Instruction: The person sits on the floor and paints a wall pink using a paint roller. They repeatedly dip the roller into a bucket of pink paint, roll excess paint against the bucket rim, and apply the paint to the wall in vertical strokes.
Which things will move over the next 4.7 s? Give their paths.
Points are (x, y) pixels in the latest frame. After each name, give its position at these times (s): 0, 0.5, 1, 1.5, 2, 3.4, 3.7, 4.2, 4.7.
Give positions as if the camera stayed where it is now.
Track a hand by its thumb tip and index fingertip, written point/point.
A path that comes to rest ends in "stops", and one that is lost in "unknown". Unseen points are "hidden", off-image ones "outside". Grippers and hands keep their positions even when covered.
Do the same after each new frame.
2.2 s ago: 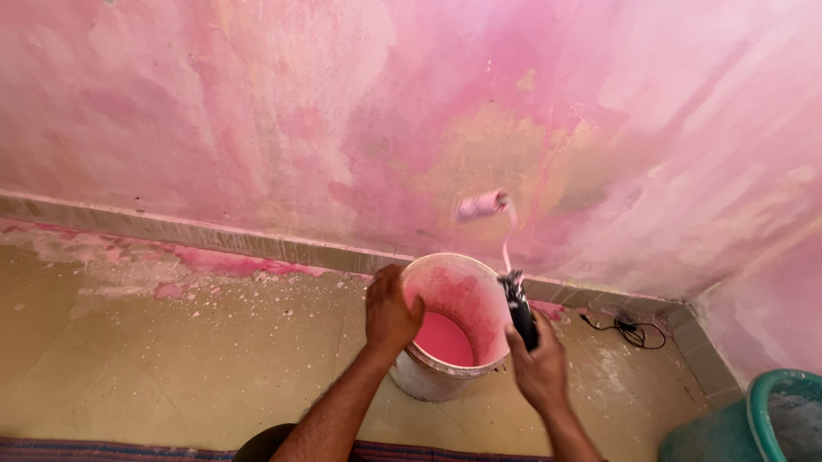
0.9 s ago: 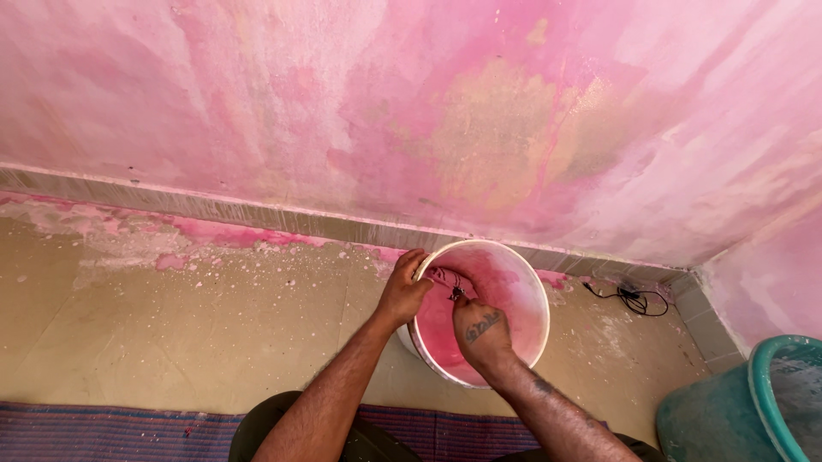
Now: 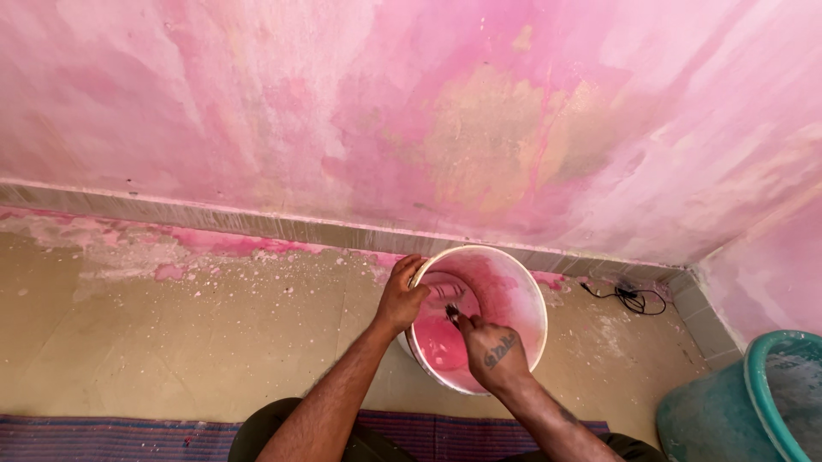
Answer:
small paint roller with black handle: (450, 307) (441, 322) (457, 335) (442, 303) (440, 321) (448, 311) (455, 323) (455, 306) (436, 323)
right hand: (475, 335)/(463, 316) (472, 349)/(453, 328) (486, 348)/(471, 342) (472, 326)/(460, 312) (471, 345)/(449, 328) (481, 341)/(458, 322) (489, 347)/(464, 330) (486, 328)/(466, 315) (474, 348)/(443, 330)

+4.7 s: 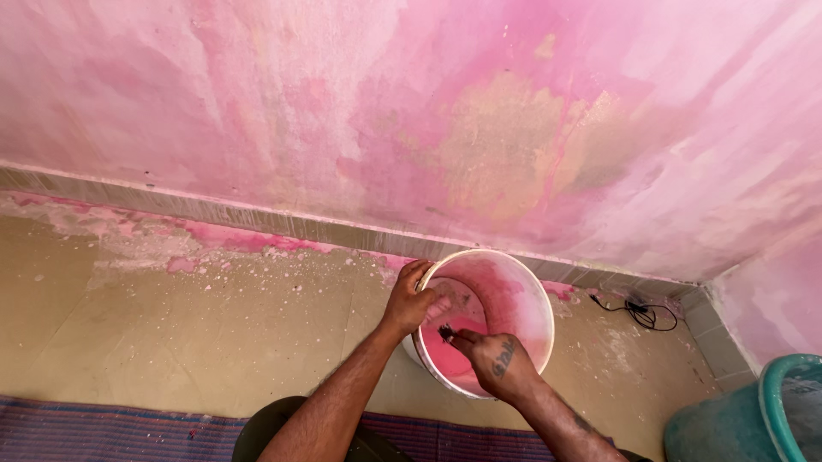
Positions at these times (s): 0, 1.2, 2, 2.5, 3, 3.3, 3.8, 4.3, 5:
small paint roller with black handle: (443, 329) (442, 333) (462, 311) (472, 335) (469, 354) (457, 357) (459, 310) (456, 319) (461, 360)
right hand: (480, 356)/(450, 337) (479, 357)/(448, 339) (496, 335)/(472, 319) (497, 355)/(482, 344) (497, 366)/(481, 361) (477, 363)/(467, 361) (474, 319)/(470, 310) (467, 331)/(464, 325) (482, 369)/(471, 358)

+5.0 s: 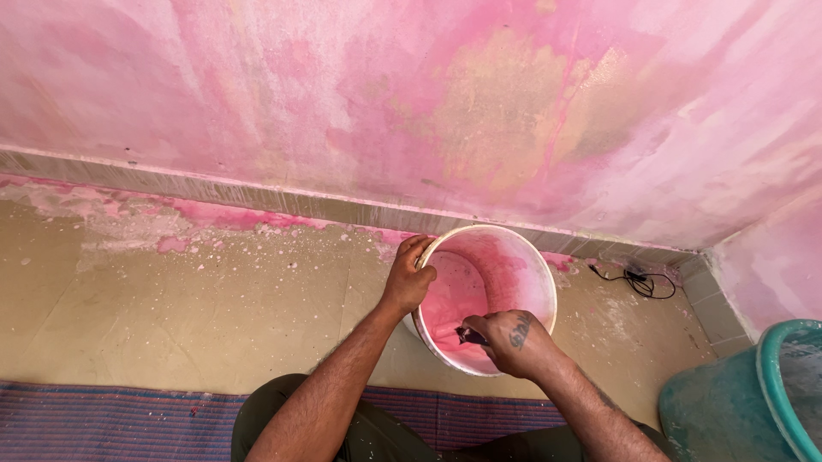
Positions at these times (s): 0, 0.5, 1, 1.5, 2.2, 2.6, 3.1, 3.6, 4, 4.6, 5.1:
small paint roller with black handle: (460, 332) (446, 308) (447, 276) (465, 315) (458, 327) (462, 297) (458, 278) (460, 294) (485, 302) (463, 272) (462, 297)
right hand: (481, 341)/(470, 331) (462, 313)/(452, 305) (464, 295)/(461, 283) (485, 324)/(479, 318) (475, 327)/(466, 326) (476, 301)/(482, 287) (484, 278)/(493, 279) (484, 304)/(499, 298) (505, 307)/(520, 301) (486, 286)/(483, 278) (482, 317)/(475, 304)

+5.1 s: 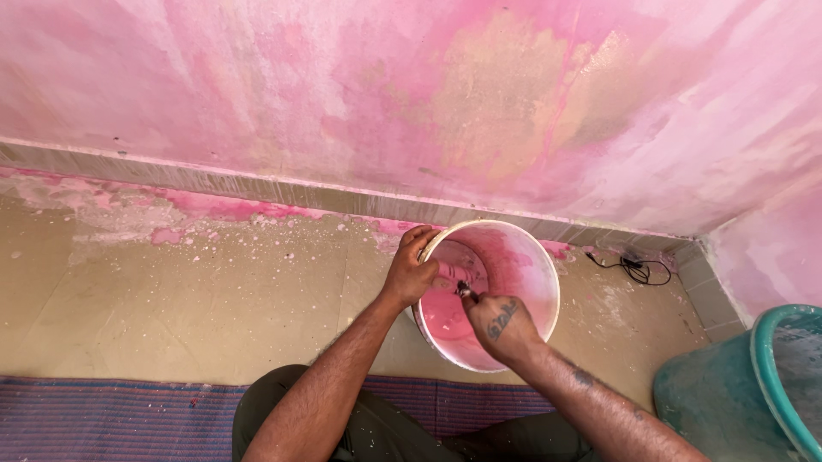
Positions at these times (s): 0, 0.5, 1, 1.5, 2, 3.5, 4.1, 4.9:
small paint roller with black handle: (460, 286) (460, 301) (443, 276) (449, 299) (467, 320) (459, 306) (458, 308) (450, 261)
white bucket of pink paint: (485, 295) (484, 292) (483, 291) (473, 282) (479, 293) (477, 287) stops
left hand: (433, 262)/(438, 235) (431, 262)/(432, 232) (431, 261)/(435, 231) (417, 258)/(419, 228) (425, 264)/(429, 233) (424, 263)/(424, 231) stops
right hand: (480, 305)/(473, 293) (494, 318)/(474, 307) (472, 303)/(456, 283) (481, 316)/(463, 308) (483, 320)/(475, 320) (467, 309)/(474, 291) (465, 313)/(473, 296) (458, 272)/(475, 261)

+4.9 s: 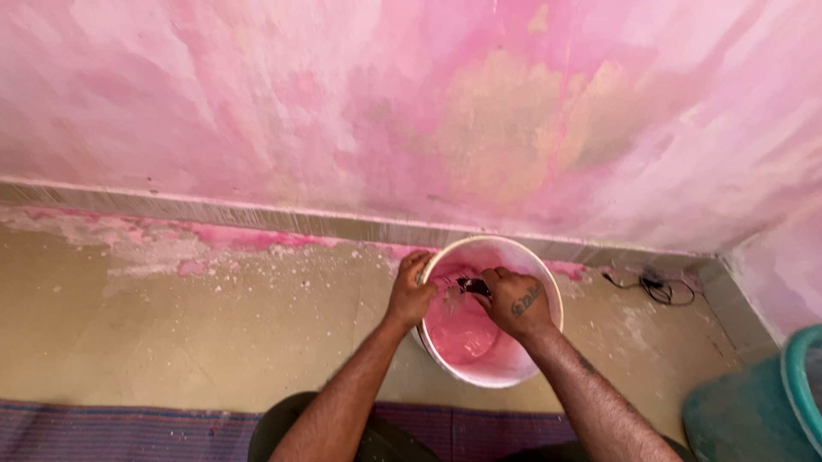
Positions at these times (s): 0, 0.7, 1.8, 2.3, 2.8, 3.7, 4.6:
small paint roller with black handle: (462, 285) (476, 317) (442, 307) (441, 307) (466, 300) (465, 314) (447, 311)
white bucket of pink paint: (489, 311) (480, 303) (456, 281) (455, 282) (461, 286) (471, 292) (475, 296)
left hand: (433, 287)/(434, 257) (427, 277)/(423, 246) (413, 251)/(399, 218) (411, 251)/(398, 220) (411, 255)/(408, 229) (417, 239)/(421, 239) (425, 242)/(424, 234)
right hand: (471, 296)/(487, 285) (494, 334)/(484, 318) (455, 310)/(462, 299) (455, 311)/(462, 303) (480, 314)/(479, 301) (504, 325)/(492, 308) (473, 315)/(464, 308)

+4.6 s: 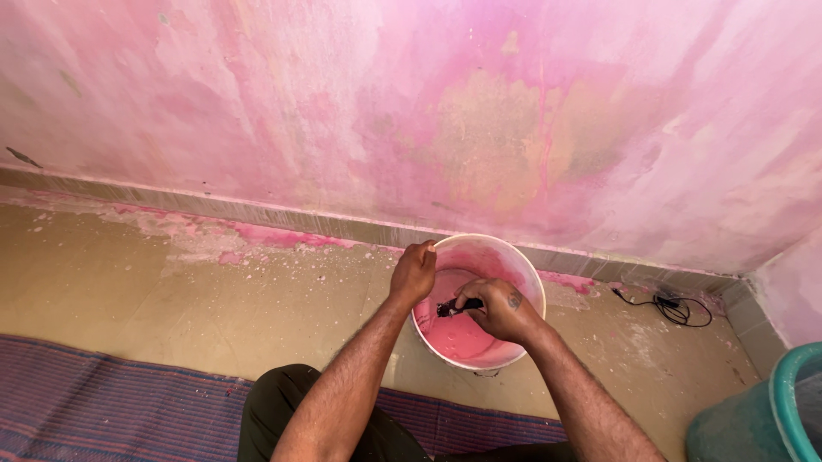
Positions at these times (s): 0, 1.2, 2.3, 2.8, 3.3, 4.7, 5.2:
small paint roller with black handle: (443, 309) (498, 325) (513, 370) (481, 321) (440, 317) (436, 308) (443, 314)
white bucket of pink paint: (478, 302) (475, 300) (500, 324) (488, 322) (457, 314) (458, 305) (463, 311)
left hand: (431, 247)/(433, 241) (428, 248)/(429, 241) (468, 264)/(468, 254) (450, 262)/(452, 252) (406, 262)/(417, 258) (391, 261)/(403, 257) (399, 265)/(412, 264)
right hand: (468, 315)/(460, 307) (534, 357)/(540, 334) (552, 405)/(552, 389) (513, 349)/(509, 324) (466, 337)/(474, 324) (465, 329)/(468, 309) (464, 330)/(469, 316)

